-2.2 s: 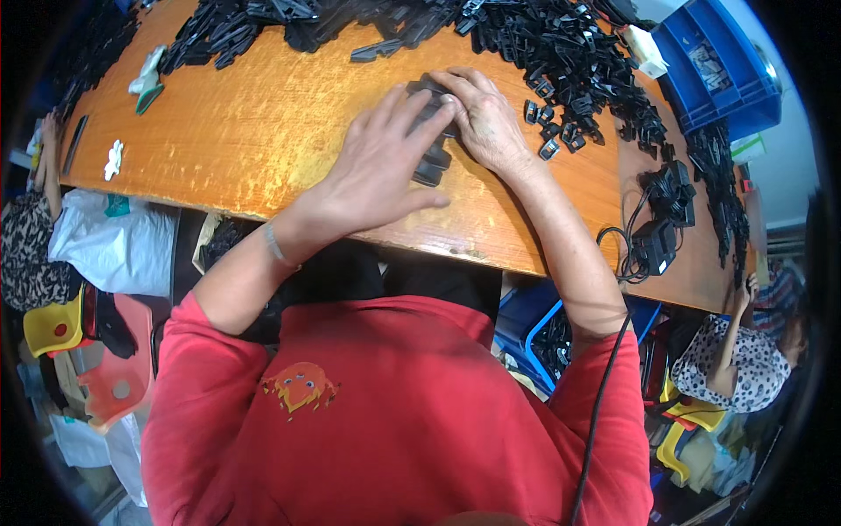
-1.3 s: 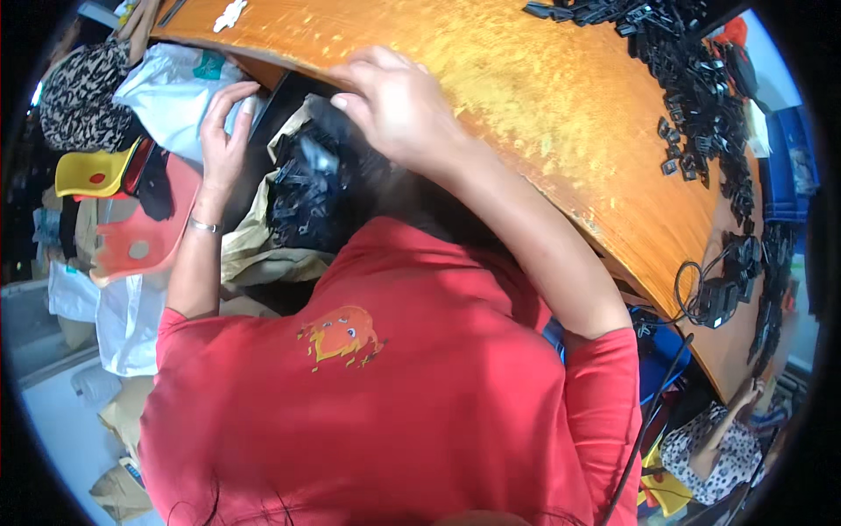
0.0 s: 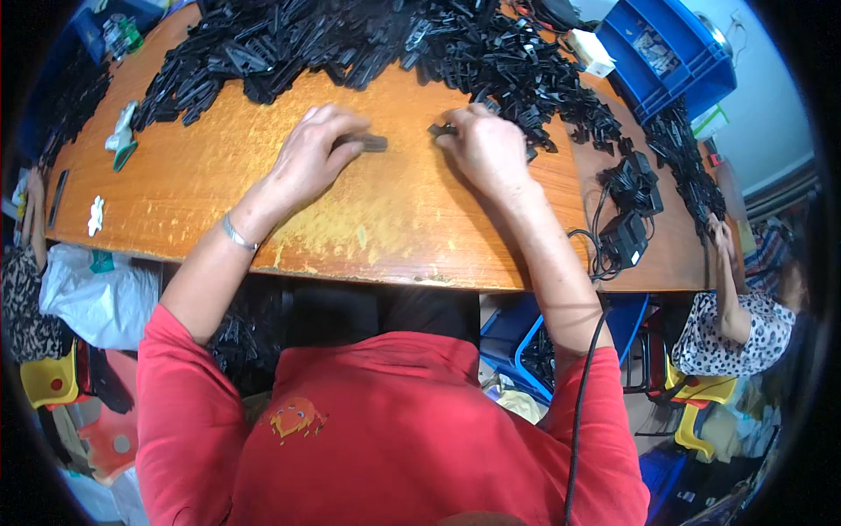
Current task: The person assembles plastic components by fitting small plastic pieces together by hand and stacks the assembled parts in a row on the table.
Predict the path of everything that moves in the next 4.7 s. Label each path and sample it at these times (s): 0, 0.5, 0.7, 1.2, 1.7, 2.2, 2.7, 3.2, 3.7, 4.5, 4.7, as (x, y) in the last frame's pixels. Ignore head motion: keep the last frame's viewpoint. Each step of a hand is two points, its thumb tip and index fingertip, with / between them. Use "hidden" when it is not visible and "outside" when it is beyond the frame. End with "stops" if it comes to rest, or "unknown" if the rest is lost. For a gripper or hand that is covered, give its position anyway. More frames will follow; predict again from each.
long black plastic clip body: (361, 142) (377, 143) (373, 148) (365, 141) (355, 139) (363, 172) stops
long black plastic clip body: hidden hidden hidden hidden hidden hidden hidden (377, 109) (366, 137) stops
small black plastic piece: (442, 130) (387, 147) (383, 153) (403, 134) (374, 141) hidden hidden hidden hidden hidden hidden
small black plastic piece: hidden hidden hidden hidden hidden hidden (446, 123) (414, 141) (401, 148) (383, 135) (383, 134)
left hand: (356, 147)/(364, 126) (372, 152)/(372, 141) (366, 157)/(362, 154) (354, 148)/(352, 131) (350, 150)/(349, 135) (340, 156)/(342, 137) (368, 90)/(367, 73) (369, 121)/(362, 111) (358, 140)/(373, 128) (347, 142)/(342, 128) (352, 143)/(347, 132)
right hand: (446, 139)/(453, 128) (390, 149)/(394, 133) (381, 165)/(384, 139) (406, 145)/(407, 130) (378, 151)/(377, 140) (412, 140)/(422, 127) (442, 131)/(444, 110) (401, 149)/(419, 141) (413, 142)/(417, 136) (394, 143)/(395, 131) (392, 139)/(389, 128)

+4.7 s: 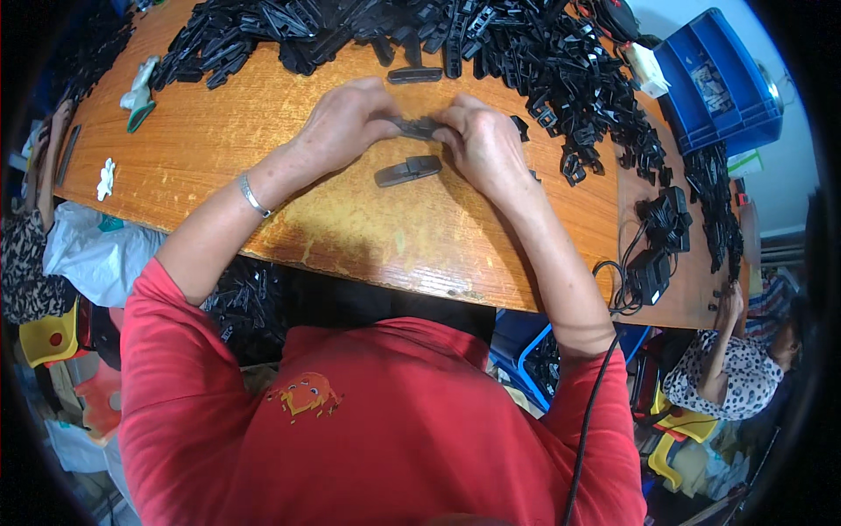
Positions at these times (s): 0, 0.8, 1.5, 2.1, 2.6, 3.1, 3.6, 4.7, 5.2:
long black plastic clip body: (413, 128) (413, 158) stops
long black plastic clip body: (414, 75) (420, 85) (422, 112) (416, 133) (412, 142) stops
long black plastic clip body: hidden hidden hidden hidden hidden (436, 72) (419, 102) (418, 129) (418, 129)
small black plastic piece: hidden (493, 114) (444, 111) hidden hidden hidden hidden hidden hidden
small black plastic piece: (530, 184) (530, 184) (530, 184) (530, 184) (491, 173) (481, 157) (438, 101) hidden hidden
left hand: (394, 131)/(389, 118) (415, 87)/(407, 77) (407, 117)/(403, 101) (391, 122)/(399, 108) (410, 58)/(417, 51) (435, 84)/(432, 68) (405, 104)/(401, 93) (451, 65)/(456, 56) (440, 96)/(432, 74)
right hand: (438, 133)/(436, 121) (491, 122)/(497, 109) (449, 122)/(452, 109) (481, 132)/(492, 120) (493, 185)/(486, 167) (486, 157)/(491, 152) (441, 113)/(445, 97) (511, 99)/(516, 83) (483, 100)/(487, 87)

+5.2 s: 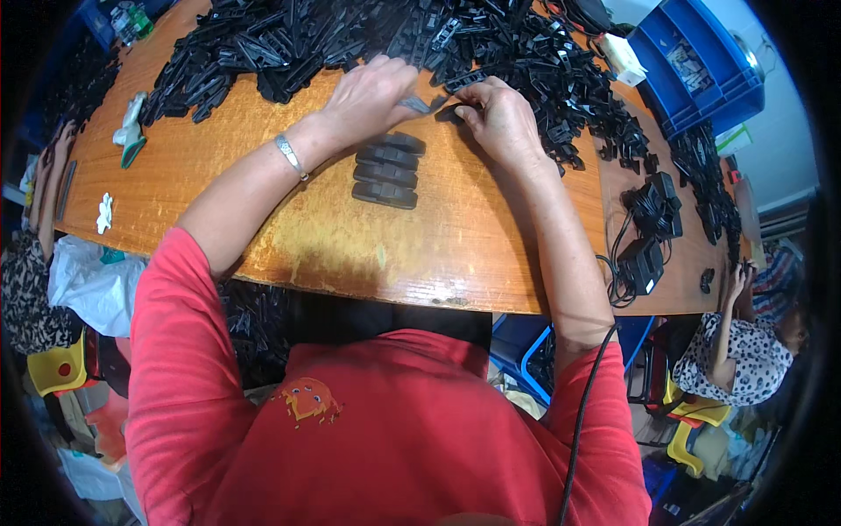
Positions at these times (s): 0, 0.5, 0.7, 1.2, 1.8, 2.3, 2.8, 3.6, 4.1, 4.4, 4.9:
long black plastic clip body: (413, 103) (408, 107) (405, 118) (409, 119) (406, 113) (410, 136) stops
long black plastic clip body: hidden hidden hidden hidden hidden hidden (421, 84) (429, 112) stops
small black plastic piece: (449, 114) (442, 106) (457, 109) (451, 125) (421, 114) hidden hidden hidden hidden hidden hidden
small black plastic piece: hidden hidden hidden hidden hidden hidden (471, 120) (491, 112) (461, 95) (456, 100) (446, 112)
left hand: (414, 111)/(404, 91) (401, 111)/(396, 102) (406, 110)/(409, 101) (398, 118)/(400, 99) (397, 121)/(390, 110) (442, 87)/(440, 74) (410, 88)/(396, 91) (421, 111)/(425, 100) (452, 101)/(445, 105) (442, 102)/(433, 109) (408, 109)/(408, 98)
right hand: (457, 111)/(461, 97) (449, 106)/(448, 101) (461, 111)/(460, 101) (452, 134)/(465, 121) (416, 126)/(426, 111) (470, 106)/(466, 98) (479, 113)/(475, 101) (478, 125)/(498, 120) (464, 92)/(464, 97) (452, 112)/(457, 92) (447, 122)/(456, 117)

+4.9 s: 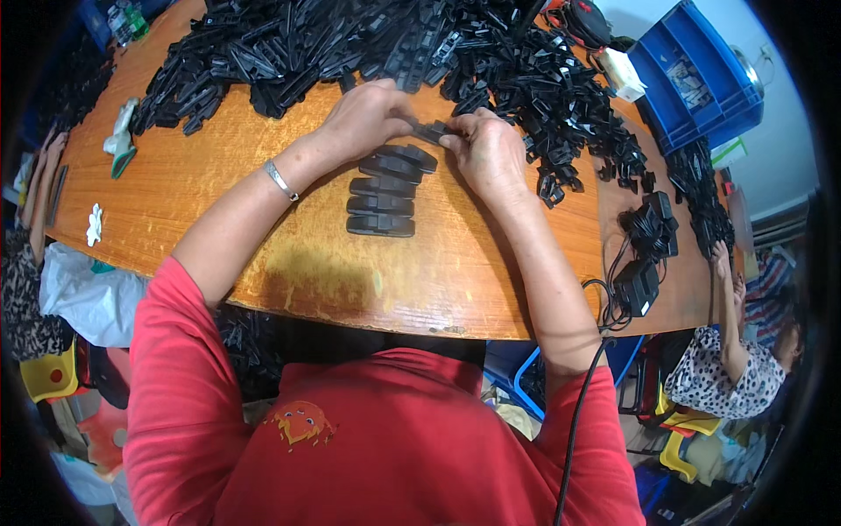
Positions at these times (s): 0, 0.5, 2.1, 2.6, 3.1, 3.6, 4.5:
long black plastic clip body: (426, 131) (410, 142) (411, 145) (411, 145) (411, 145) hidden hidden
small black plastic piece: hidden hidden (470, 143) (452, 123) (439, 123) hidden hidden
left hand: (405, 126)/(405, 114) (391, 129)/(403, 117) (406, 121)/(406, 106) (409, 123)/(407, 112) (410, 123)/(408, 113) (377, 251)/(411, 159) (139, 305)/(144, 299)
right hand: (445, 141)/(454, 136) (439, 146)/(444, 138) (469, 150)/(478, 141) (452, 136)/(458, 124) (434, 131)/(441, 115) (410, 153)/(402, 124) (277, 224)/(271, 204)

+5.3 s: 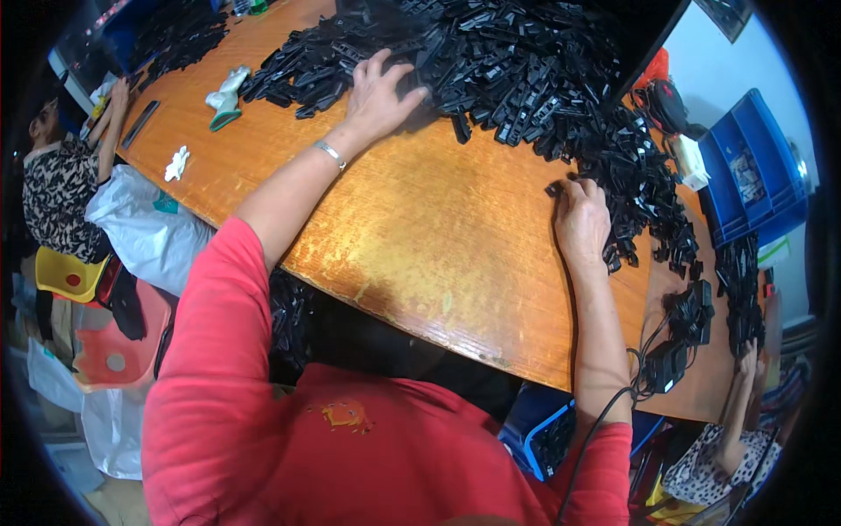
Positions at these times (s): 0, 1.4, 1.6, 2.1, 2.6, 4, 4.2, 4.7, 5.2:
long black plastic clip body: hidden (484, 219) (481, 210) (454, 249) (449, 267) hidden hidden hidden hidden
long black plastic clip body: hidden (502, 218) (502, 218) (502, 218) (502, 218) (502, 218) (502, 218) (497, 272) (477, 252)
small black plastic piece: hidden hidden (531, 255) (499, 275) (506, 272) hidden hidden hidden hidden
small black plastic piece: hidden hidden hidden (532, 248) (532, 248) (536, 252) (535, 252) (541, 271) (531, 278)
left hand: (421, 96)/(408, 67) (475, 214)/(484, 205) (471, 219)/(478, 208) (453, 242)/(466, 221) (442, 251)/(453, 235) (319, 235)/(328, 218) (471, 238)/(492, 222) (489, 272)/(518, 261) (472, 244)/(477, 230)
right hand: (568, 196)/(567, 184) (520, 216)/(517, 196) (516, 228)/(525, 202) (502, 288)/(512, 277) (511, 288)/(517, 276) (524, 261)/(537, 248) (535, 261)/(538, 247) (549, 285)/(546, 273) (530, 289)/(538, 273)

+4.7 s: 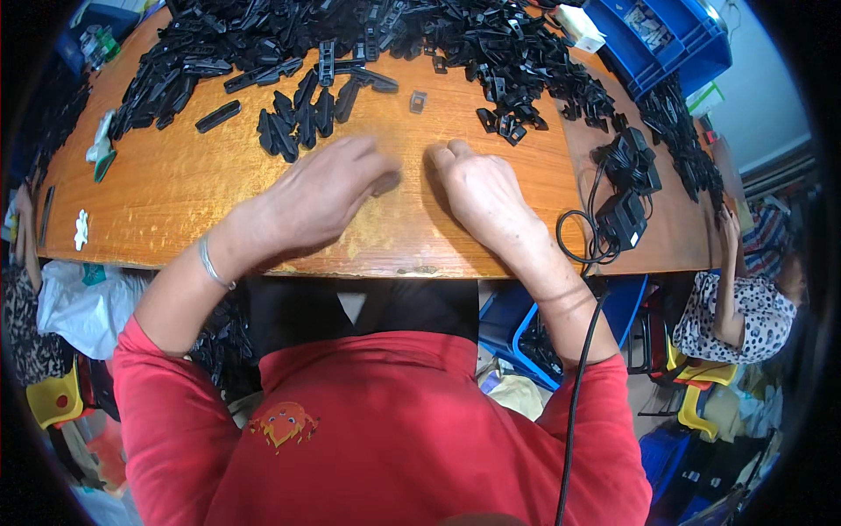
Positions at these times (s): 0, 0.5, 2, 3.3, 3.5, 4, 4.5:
long black plastic clip body: (384, 181) (357, 171) (295, 228) hidden hidden hidden hidden
small black plastic piece: (418, 101) (418, 101) (418, 101) (376, 168) (377, 174) (372, 175) (340, 187)
left hand: (372, 183)/(398, 160) (344, 164)/(345, 148) (265, 235)/(260, 222) (299, 196)/(295, 170) (290, 206)/(285, 189) (291, 210)/(284, 194) (298, 211)/(290, 197)
right hand: (449, 176)/(441, 165) (429, 186)/(431, 167) (344, 217)/(342, 200) (383, 176)/(378, 162) (387, 186)/(376, 171) (381, 190)/(382, 170) (352, 200)/(348, 186)

